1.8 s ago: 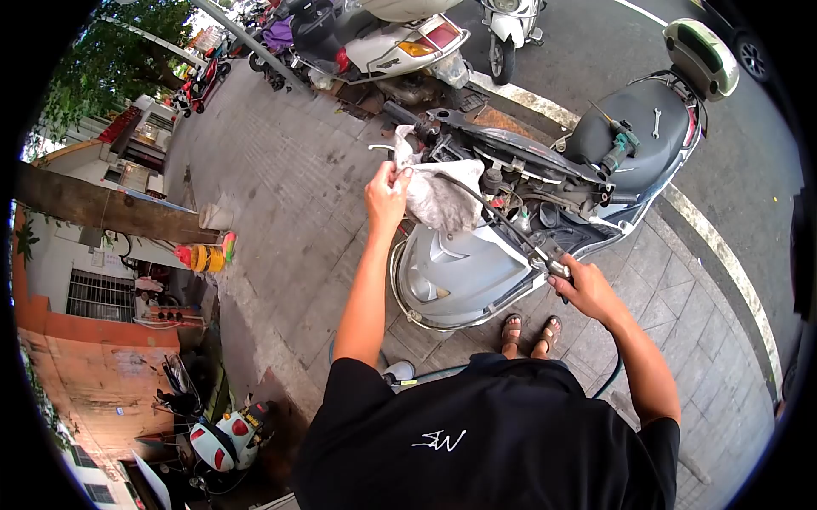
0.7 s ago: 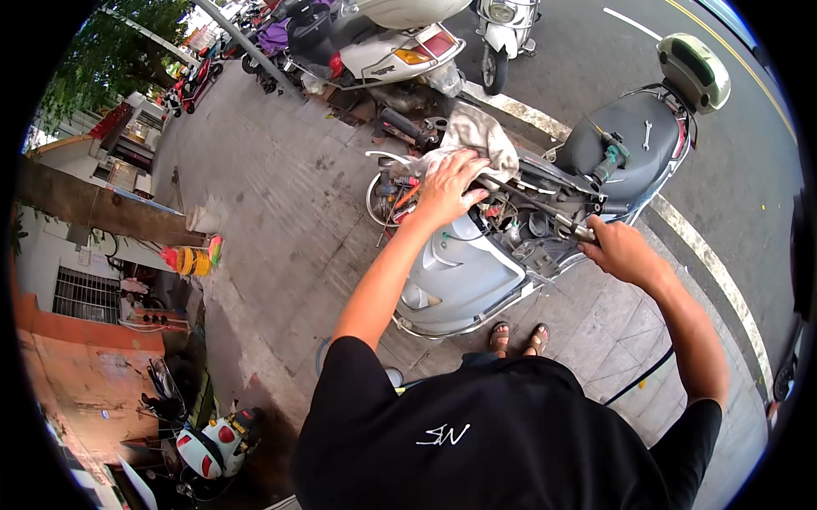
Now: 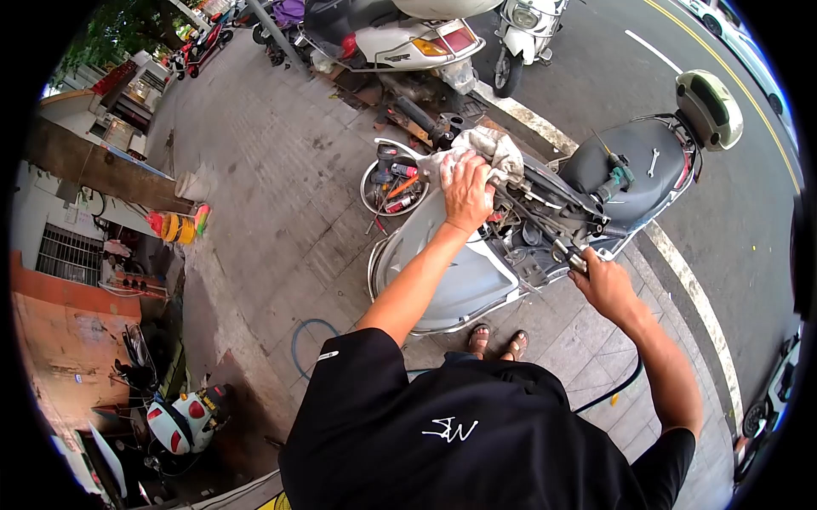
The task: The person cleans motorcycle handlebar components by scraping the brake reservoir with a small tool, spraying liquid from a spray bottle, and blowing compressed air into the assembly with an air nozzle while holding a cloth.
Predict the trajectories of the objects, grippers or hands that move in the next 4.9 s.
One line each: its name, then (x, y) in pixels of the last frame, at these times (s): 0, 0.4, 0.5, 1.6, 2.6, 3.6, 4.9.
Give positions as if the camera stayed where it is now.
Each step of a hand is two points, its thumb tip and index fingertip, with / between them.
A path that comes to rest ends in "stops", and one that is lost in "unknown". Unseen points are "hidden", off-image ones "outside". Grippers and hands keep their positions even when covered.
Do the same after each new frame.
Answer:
stained white cloth: (483, 153) (483, 152) (482, 150) (467, 154) (424, 215) (475, 149) (442, 145)
long-nozzle air blow gun with hose: (553, 237) (541, 246) (536, 248) (566, 241) (515, 266) (513, 249) (512, 257)
left hand: (488, 184)/(488, 170) (490, 182)/(488, 166) (487, 184)/(488, 164) (440, 156)/(436, 146) (409, 193)/(408, 198) (475, 193)/(482, 176) (431, 158)/(431, 138)
right hand: (575, 275)/(588, 262) (560, 282)/(573, 269) (551, 284)/(563, 272) (587, 274)/(595, 259) (549, 298)/(554, 279) (525, 286)/(536, 275) (524, 296)/(536, 287)

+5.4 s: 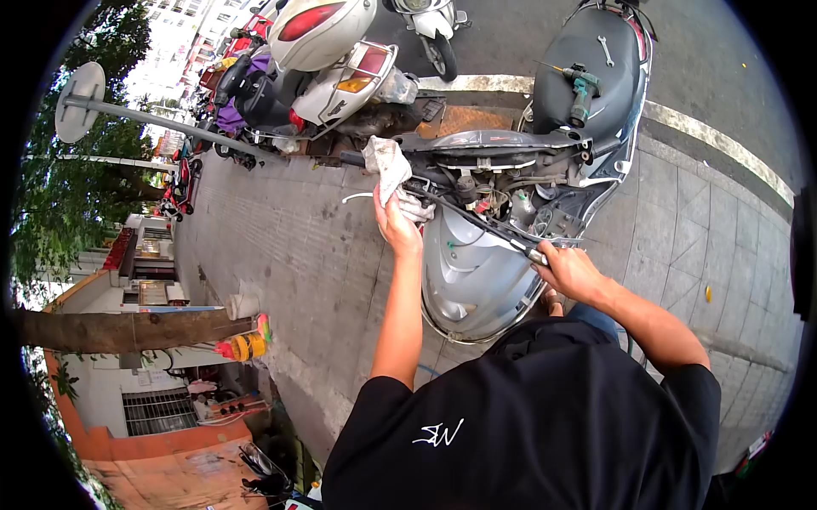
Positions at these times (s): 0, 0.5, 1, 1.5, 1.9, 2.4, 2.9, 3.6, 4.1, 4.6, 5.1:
stained white cloth: (392, 173) (391, 174) (391, 164) (391, 162) (395, 159) (394, 159) (383, 181) (386, 166) (357, 214) (365, 277) (345, 299)
long-nozzle air blow gun with hose: (506, 237) (518, 229) (524, 208) (531, 190) (531, 191) (540, 196) (507, 176) (514, 183) (513, 178) (515, 197) (493, 242)
left hand: (389, 194)/(384, 177) (386, 199)/(379, 181) (405, 196)/(401, 175) (402, 195)/(398, 173) (411, 194)/(409, 173) (396, 194)/(396, 172) (381, 206)/(382, 193) (374, 193)/(382, 180) (331, 243)/(333, 220) (342, 303)/(343, 281) (323, 314)/(329, 295)
right hand: (539, 269)/(546, 253) (555, 261)/(560, 242) (580, 231)/(580, 207) (585, 214)/(587, 192) (588, 221)/(590, 197) (589, 222)/(591, 198) (563, 185)/(562, 159) (568, 193)/(565, 170) (568, 187)/(568, 165) (558, 216)/(560, 194) (530, 269)/(545, 251)

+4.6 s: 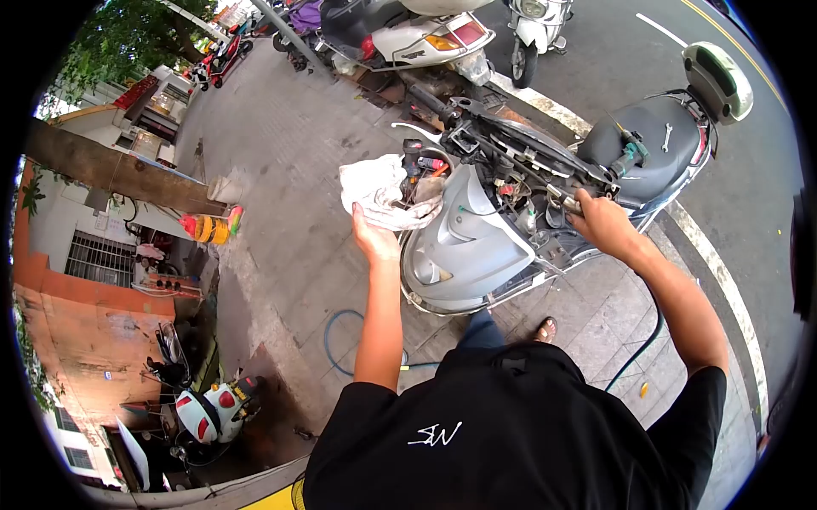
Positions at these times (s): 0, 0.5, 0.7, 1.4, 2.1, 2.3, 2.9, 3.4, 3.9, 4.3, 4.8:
stained white cloth: (384, 193) (348, 208) (337, 216) (339, 231) (341, 223) (354, 215) (417, 201) (411, 211) (425, 192) (449, 139) (476, 138)
long-nozzle air blow gun with hose: (546, 189) (520, 207) (516, 192) (503, 174) (519, 194) (523, 198) (485, 246) (507, 236) (532, 223) (555, 202) (550, 202)
left hand: (354, 203)/(361, 187) (320, 213)/(333, 199) (313, 219)/(327, 206) (320, 229)/(333, 218) (323, 220)/(336, 210) (333, 213)/(348, 203) (410, 203)/(412, 197) (386, 207)/(390, 200) (407, 181)/(411, 178) (445, 132)/(442, 128) (485, 147)/(479, 130)
right hand: (573, 220)/(582, 205) (543, 238)/(561, 230) (540, 220)/(556, 207) (528, 202)/(543, 186) (542, 230)/(556, 218) (543, 238)/(560, 225) (512, 278)/(518, 264) (544, 256)/(542, 244) (565, 252)/(564, 235) (581, 231)/(588, 216) (574, 236)/(583, 222)

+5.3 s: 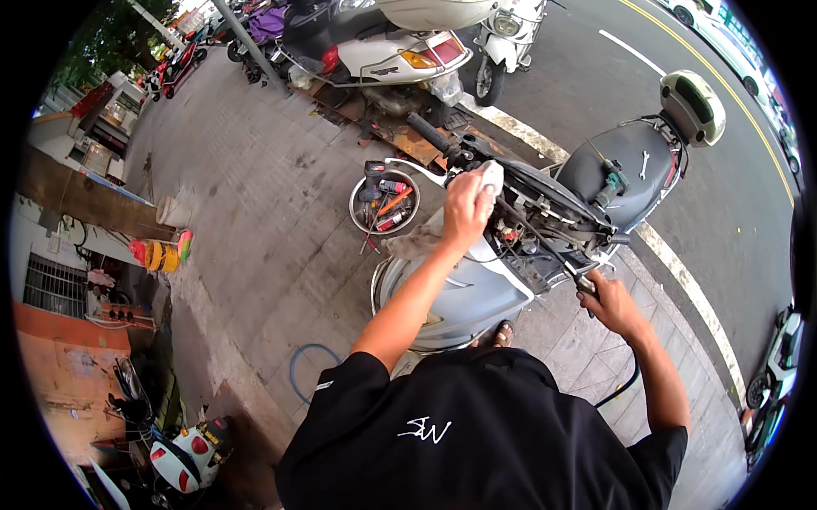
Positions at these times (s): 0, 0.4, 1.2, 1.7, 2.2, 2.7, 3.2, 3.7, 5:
stained white cloth: (490, 180) (402, 215) (468, 243) (444, 238) (483, 257) (484, 259) (482, 260) (482, 260) hidden
long-nozzle air blow gun with hose: (564, 264) (563, 295) (521, 300) (602, 246) (654, 265) (628, 190) (618, 202) (605, 215) (605, 215)
left hand: (489, 185)/(487, 177) (369, 200)/(378, 196) (462, 242)/(458, 238) (427, 233)/(425, 225) (480, 251)/(474, 238) (482, 252)/(479, 244) (479, 255)/(478, 247) (479, 253)/(477, 247) (489, 237)/(476, 226)
right hand: (582, 296)/(588, 286) (583, 323)/(590, 310) (576, 292)/(574, 280) (619, 256)/(623, 247) (640, 275)/(642, 275) (631, 213)/(635, 215) (619, 239)/(627, 235) (594, 329)/(590, 331) (525, 303)/(523, 304)

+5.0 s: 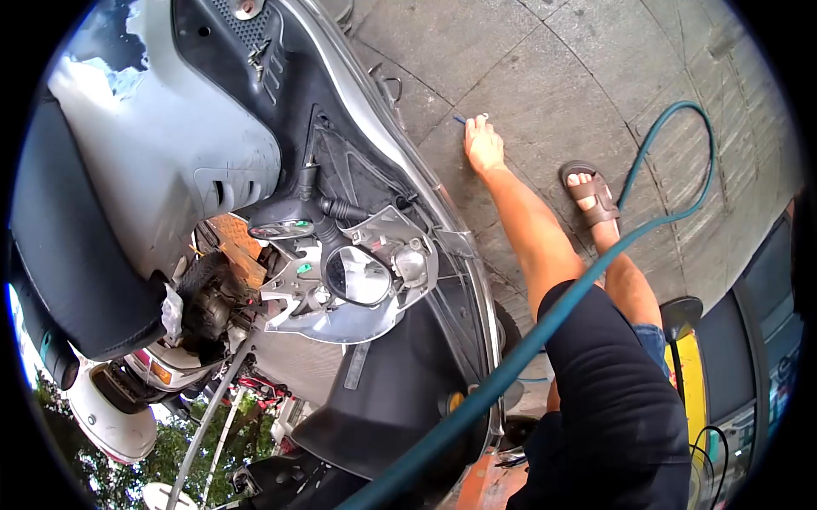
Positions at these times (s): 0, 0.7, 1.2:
small blue scraping tool: (465, 121) (384, 423) outside
right hand: (467, 128)/(471, 127) (524, 342)/(529, 332) outside

